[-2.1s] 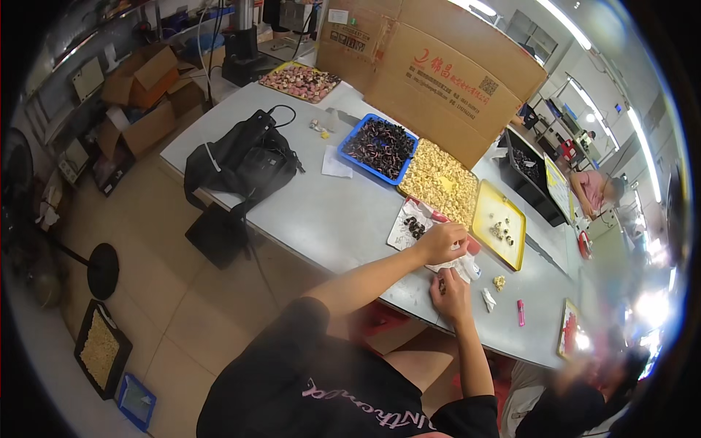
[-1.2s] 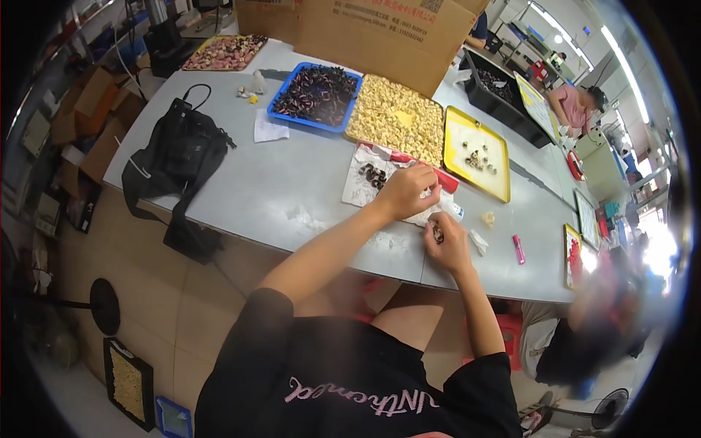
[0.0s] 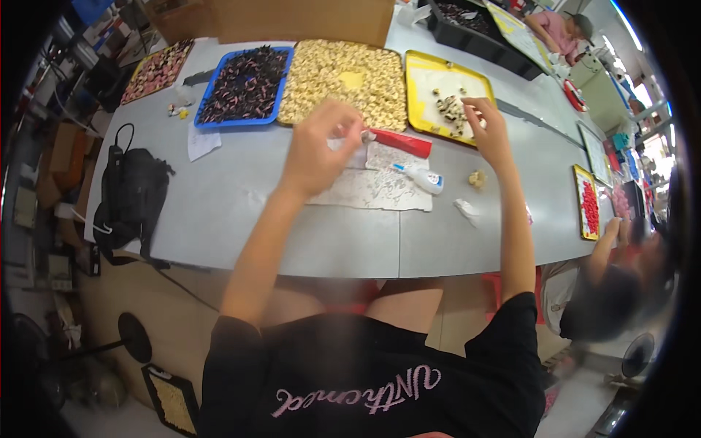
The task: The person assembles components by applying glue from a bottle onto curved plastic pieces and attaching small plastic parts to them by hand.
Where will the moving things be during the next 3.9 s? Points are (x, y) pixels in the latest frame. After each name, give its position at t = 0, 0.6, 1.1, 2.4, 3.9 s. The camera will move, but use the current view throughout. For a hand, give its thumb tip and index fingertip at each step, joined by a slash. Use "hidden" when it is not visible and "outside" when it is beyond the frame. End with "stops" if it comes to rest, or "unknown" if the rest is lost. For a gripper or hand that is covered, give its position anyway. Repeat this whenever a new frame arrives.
white glue bottle with blue nozzle: (424, 178) (424, 179) (432, 172) (444, 140) (439, 157)
black curved plastic piece: hidden hidden hidden (389, 186) (393, 205)
left hand: (359, 126)/(356, 125) (303, 169)/(301, 154) (298, 162)/(300, 153) (390, 199)/(389, 182) (393, 223)/(397, 196)
right hand: (466, 110)/(463, 103) (425, 189)/(429, 170) (430, 185)/(436, 165) (456, 138)/(440, 133) (461, 143)/(428, 150)

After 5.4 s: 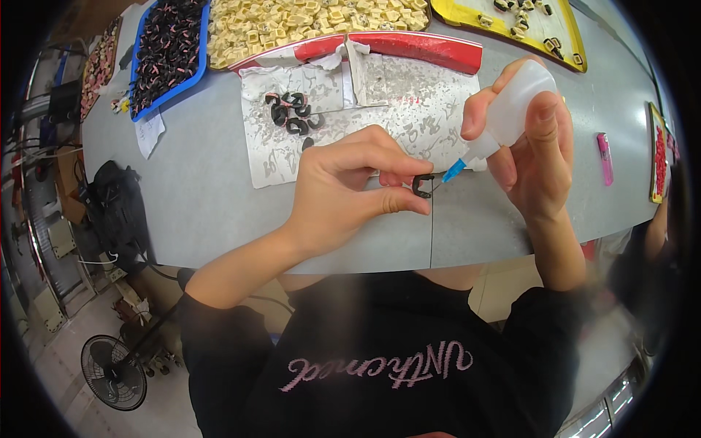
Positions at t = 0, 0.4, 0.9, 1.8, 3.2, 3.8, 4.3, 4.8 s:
white glue bottle with blue nozzle: (514, 108) (520, 106) (517, 103) (492, 91) hidden hidden hidden hidden
black curved plastic piece: (422, 186) (422, 188) (426, 187) (358, 155) (384, 132) (392, 145) (397, 154) (409, 203)
small cream plastic part: hidden hidden hidden hidden (438, 78) (407, 144) (407, 155) (414, 207)
left hand: (419, 213)/(430, 169) (421, 216)/(428, 175) (424, 216)/(429, 172) (381, 175)/(358, 138) (392, 160)/(380, 120) (402, 177)/(390, 132) (402, 172)/(400, 133) (400, 208)/(400, 196)
right hand: (559, 87)/(492, 85) (566, 92)/(498, 79) (561, 88)/(496, 82) (483, 102)/(494, 69) (445, 94)/(432, 59) (421, 153)/(405, 129) (414, 159)/(431, 114) (416, 222)/(438, 135)

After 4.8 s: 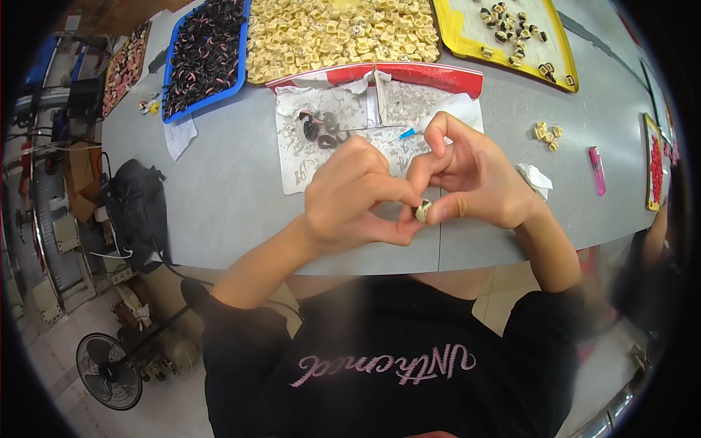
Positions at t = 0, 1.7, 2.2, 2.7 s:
left hand: (412, 213)/(414, 199) (425, 213)/(427, 194) (341, 164)/(332, 153) (346, 158)/(337, 150)

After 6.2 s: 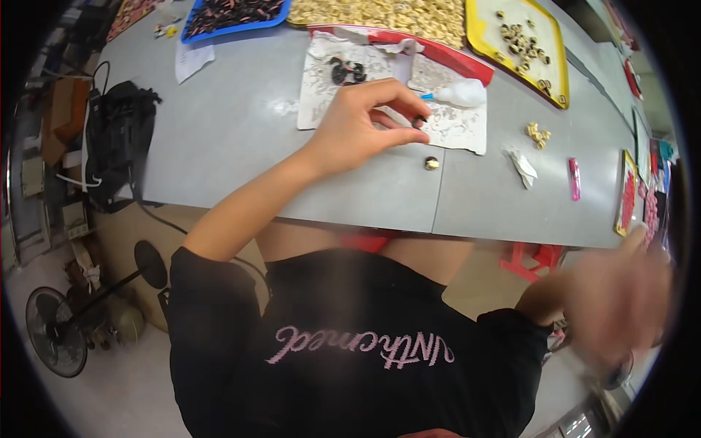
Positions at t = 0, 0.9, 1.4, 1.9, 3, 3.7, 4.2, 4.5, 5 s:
white glue bottle with blue nozzle: (462, 94) (462, 94) (462, 94) (462, 94) (491, 77) (469, 86) stops
black curved plastic piece: (419, 122) (416, 107) (411, 112) (409, 111) (407, 134) (409, 137) stops
left hand: (419, 138)/(423, 114) (403, 115)/(407, 98) (421, 132)/(413, 109) (411, 129)/(411, 105) (407, 152)/(392, 116) (411, 162)/(394, 110) stops

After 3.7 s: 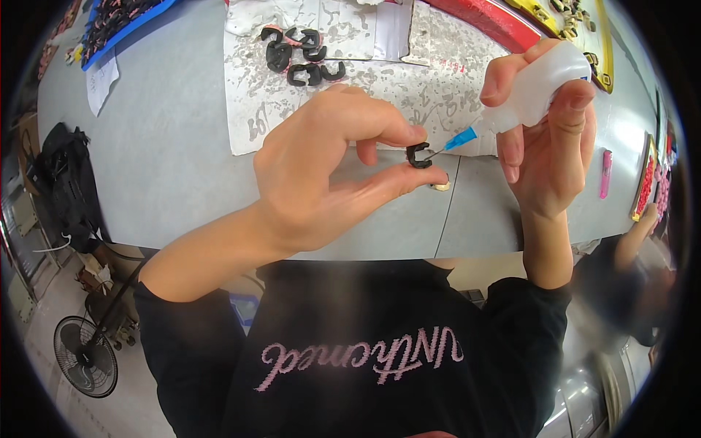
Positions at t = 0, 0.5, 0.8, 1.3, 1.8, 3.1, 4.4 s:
white glue bottle with blue nozzle: (533, 90) (531, 91) (530, 91) (533, 89) (534, 88) (513, 116) (513, 116)
black curved plastic piece: (417, 155) (417, 155) (418, 156) (419, 159) (420, 160) (396, 135) (423, 215)
small cream plastic part: hidden hidden hidden hidden hidden (574, 126) (434, 213)
left hand: (416, 177)/(395, 124) (418, 176)/(399, 123) (415, 177)/(399, 125) (419, 181)/(402, 126) (420, 183)/(400, 126) (393, 145)/(371, 116) (432, 228)/(432, 215)

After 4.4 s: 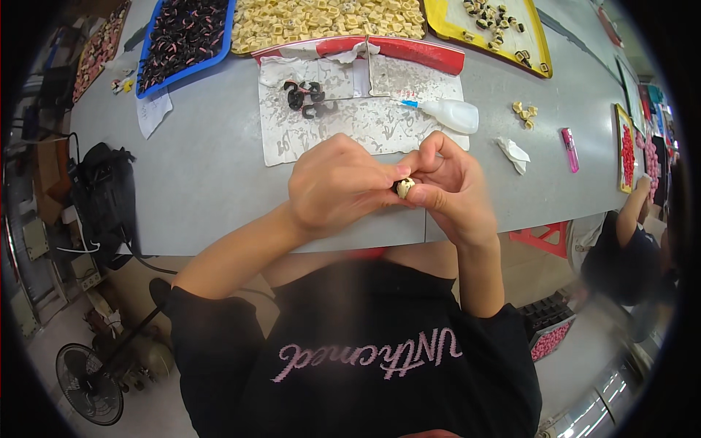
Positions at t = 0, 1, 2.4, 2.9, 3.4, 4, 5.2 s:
black curved plastic piece: (398, 187) (406, 214) hidden hidden (442, 157) hidden hidden
small cream plastic part: (406, 188) (410, 217) hidden hidden (447, 159) hidden hidden
black curved plastic piece: hidden hidden (317, 117) (299, 147) stops
black curved plastic piece: hidden hidden hidden (317, 106) (340, 131) hidden (342, 128)
black curved plastic piece: hidden hidden hidden hidden hidden (316, 100) (370, 136)
left hand: (409, 201)/(398, 177) (406, 218)/(406, 205) (317, 124)/(315, 107) (305, 145)/(299, 125) (297, 117)/(287, 107) (298, 111)/(286, 83) (307, 107)/(301, 92)
right hand: (407, 193)/(421, 164) (410, 229)/(434, 176) (363, 120)/(361, 115) (344, 127)/(338, 121) (345, 143)/(347, 137) (334, 107)/(327, 99) (359, 98)/(350, 95)

